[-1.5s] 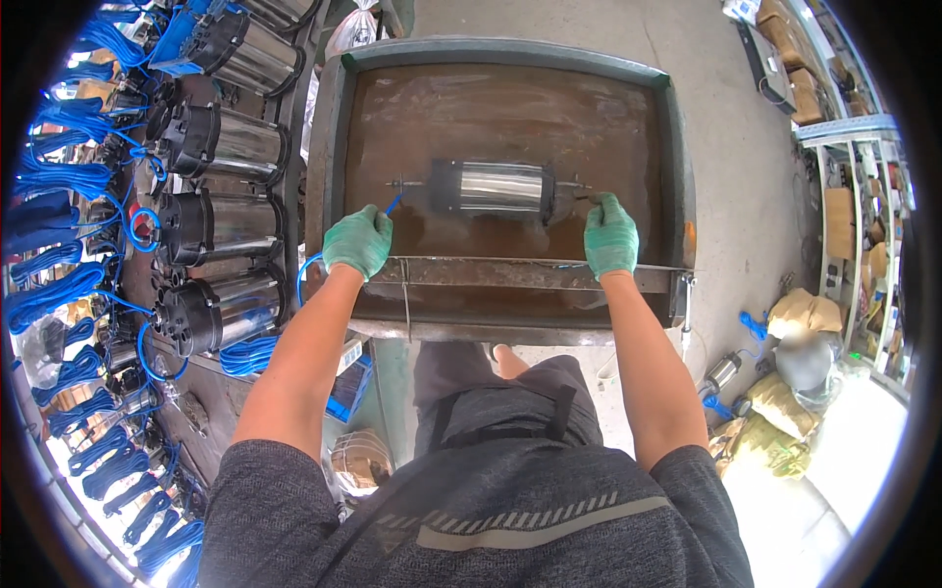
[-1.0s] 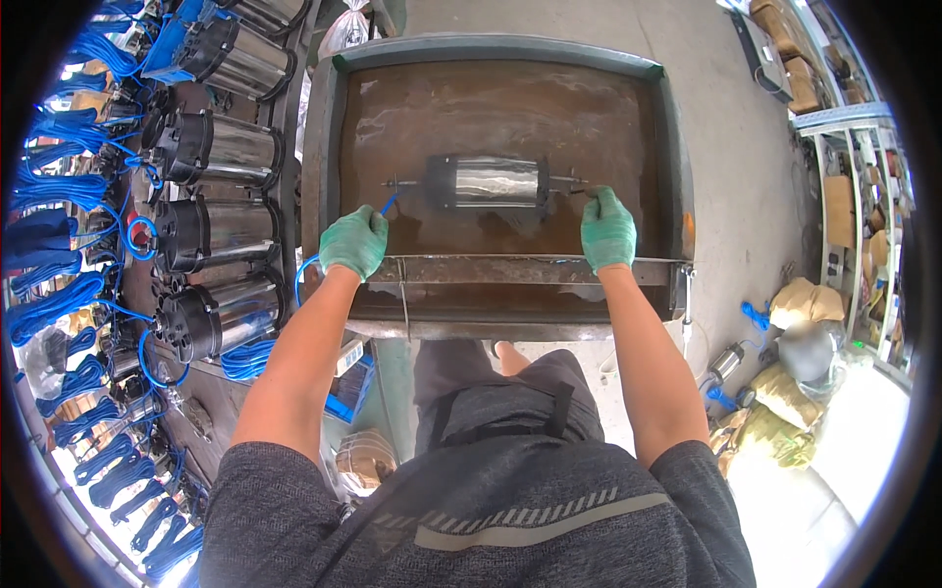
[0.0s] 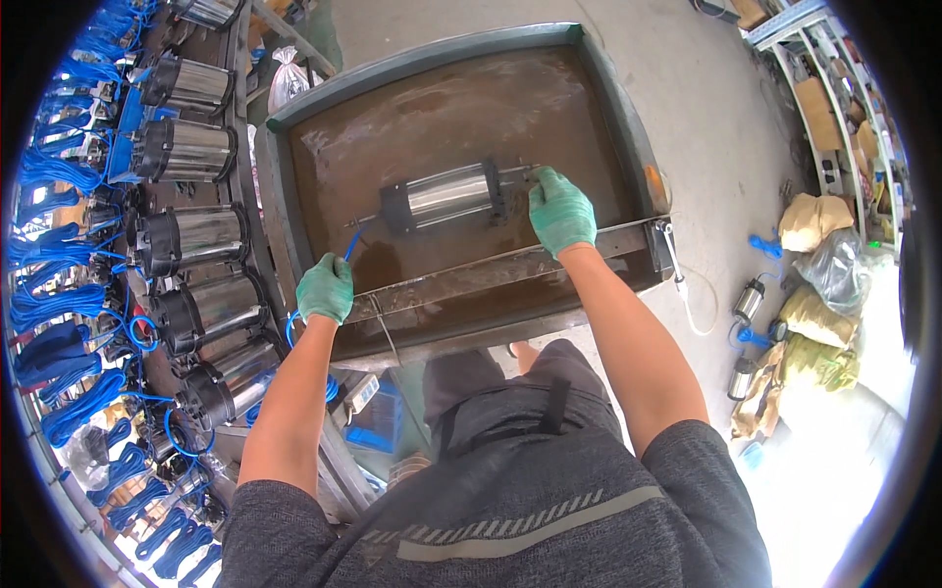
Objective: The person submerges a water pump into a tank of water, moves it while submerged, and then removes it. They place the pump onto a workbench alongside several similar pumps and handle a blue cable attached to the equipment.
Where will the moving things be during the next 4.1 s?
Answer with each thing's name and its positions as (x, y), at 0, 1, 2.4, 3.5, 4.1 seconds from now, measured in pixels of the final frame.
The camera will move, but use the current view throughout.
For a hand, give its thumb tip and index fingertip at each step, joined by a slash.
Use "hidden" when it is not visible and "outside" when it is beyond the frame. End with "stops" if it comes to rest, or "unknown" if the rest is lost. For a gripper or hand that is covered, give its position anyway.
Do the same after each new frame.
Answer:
stainless steel water pump with black ends: (442, 197) (442, 196) (440, 197) (444, 206) (435, 217)
metal T-shaped valve fitting: (361, 220) (361, 221) (359, 221) (364, 228) (364, 241)
right hand: (538, 186)/(541, 176) (539, 186)/(540, 176) (545, 184)/(543, 175) (556, 180)/(549, 166) (556, 138)/(544, 126)

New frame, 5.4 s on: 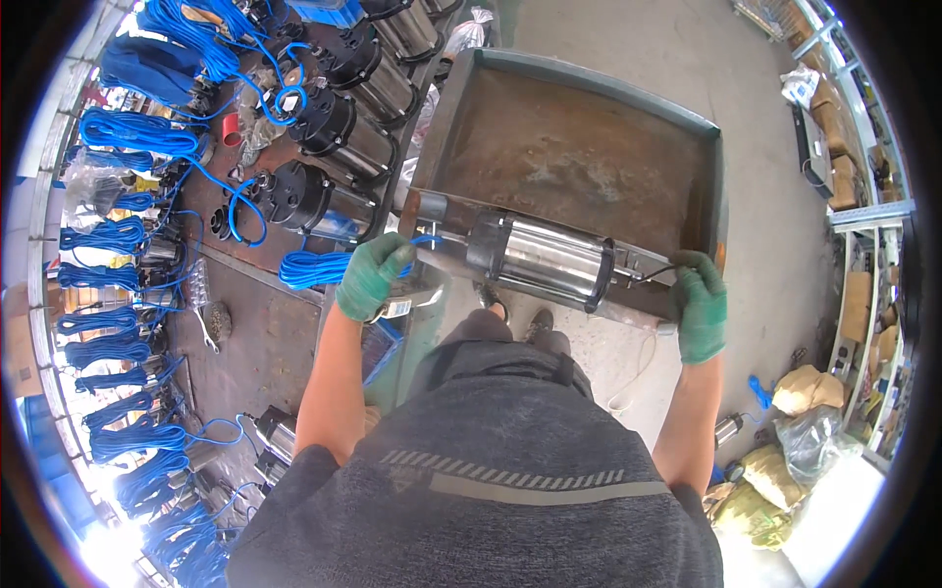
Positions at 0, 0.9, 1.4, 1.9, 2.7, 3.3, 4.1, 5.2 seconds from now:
thin metal hook: (658, 272) (634, 379) (659, 331) (620, 328) hidden hidden hidden hidden
left hand: (414, 250)/(412, 259) (413, 289)/(404, 272) (395, 289)/(398, 265) (413, 245)/(407, 226) (375, 313)/(376, 288) (442, 218)/(441, 232) (444, 241)/(450, 219) (461, 220)/(460, 216)
right hand: (683, 271)/(675, 261) (646, 382)/(641, 374) (657, 332)/(662, 331) (662, 302)/(668, 293) (636, 281)/(645, 267) (626, 280)/(628, 266) (624, 255)/(626, 266) (627, 286)/(634, 271)

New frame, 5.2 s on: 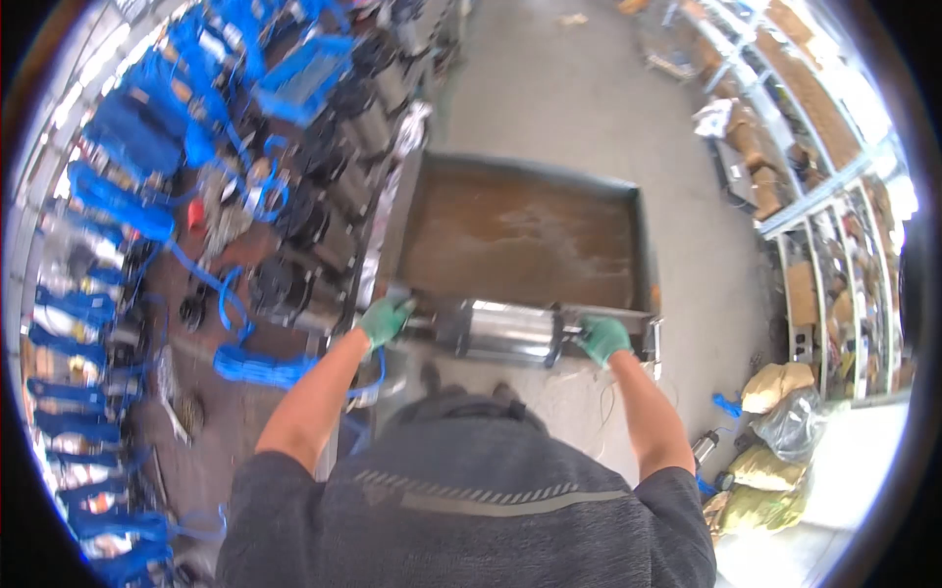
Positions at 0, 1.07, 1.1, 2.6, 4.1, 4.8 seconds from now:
stainless steel water pump with black ends: (502, 331) (510, 331) (509, 331) (502, 332) (492, 331) (523, 332)
metal T-shaped valve fitting: (418, 320) (423, 320) (422, 320) (373, 311) hidden hidden
left hand: (423, 307)/(419, 305) (425, 319)/(419, 327) (423, 320)/(417, 321) (375, 310)/(379, 317) (362, 349)/(357, 341) (297, 362)/(299, 377)
right hand: (576, 340)/(580, 326) (595, 316)/(585, 317) (594, 317)/(584, 317) (584, 324)/(578, 313) (638, 337)/(644, 329) (593, 305)/(593, 312)

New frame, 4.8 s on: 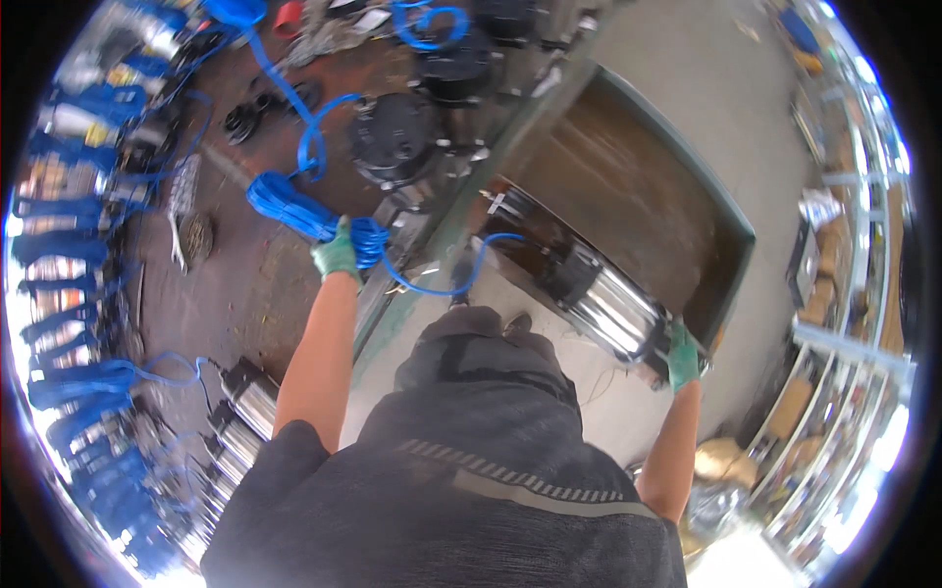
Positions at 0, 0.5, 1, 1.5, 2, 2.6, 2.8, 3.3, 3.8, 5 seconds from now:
stainless steel water pump with black ends: (606, 304) (610, 301) (594, 298) (368, 337) (317, 315) (319, 317) (320, 325) (303, 344) (309, 328) (277, 377)
coiled blue power cable: (313, 218) (298, 226) (221, 549) (165, 578) (115, 468) (69, 343) (72, 316) (75, 313) (72, 316) (116, 364)
left hand: (354, 212)/(346, 226) (304, 225)/(312, 219) (192, 538)/(146, 478) unknown
right hand: (678, 322)/(669, 324) (661, 301)/(632, 307) (649, 300)/(631, 300) (438, 326)/(432, 343) (374, 303)/(361, 321) (389, 290)/(370, 315) (388, 298)/(369, 320) (395, 309)/(392, 337) (376, 295)/(383, 292) (355, 332)/(360, 323)

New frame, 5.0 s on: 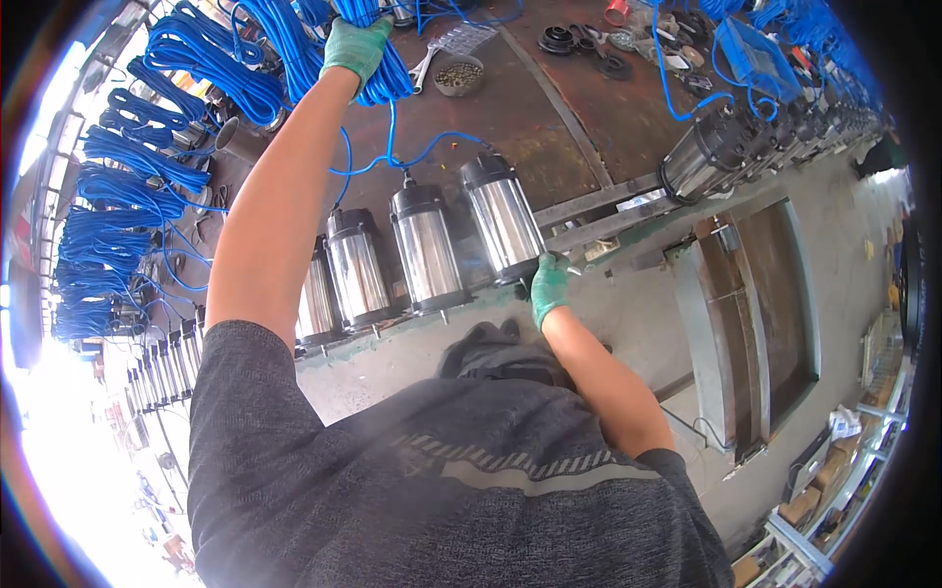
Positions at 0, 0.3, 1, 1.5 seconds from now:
stainless steel water pump with black ends: (503, 218) (524, 211) (569, 191) (569, 191)
coiled blue power cable: (365, 44) (385, 11) outside outside
left hand: (395, 17)/(364, 27) (373, 26)/(336, 29) (412, 81)/(391, 70) (698, 98)/(686, 98)
right hand: (544, 252)/(546, 250) (528, 248)/(534, 250) (675, 379)/(666, 380) (651, 443)/(642, 444)

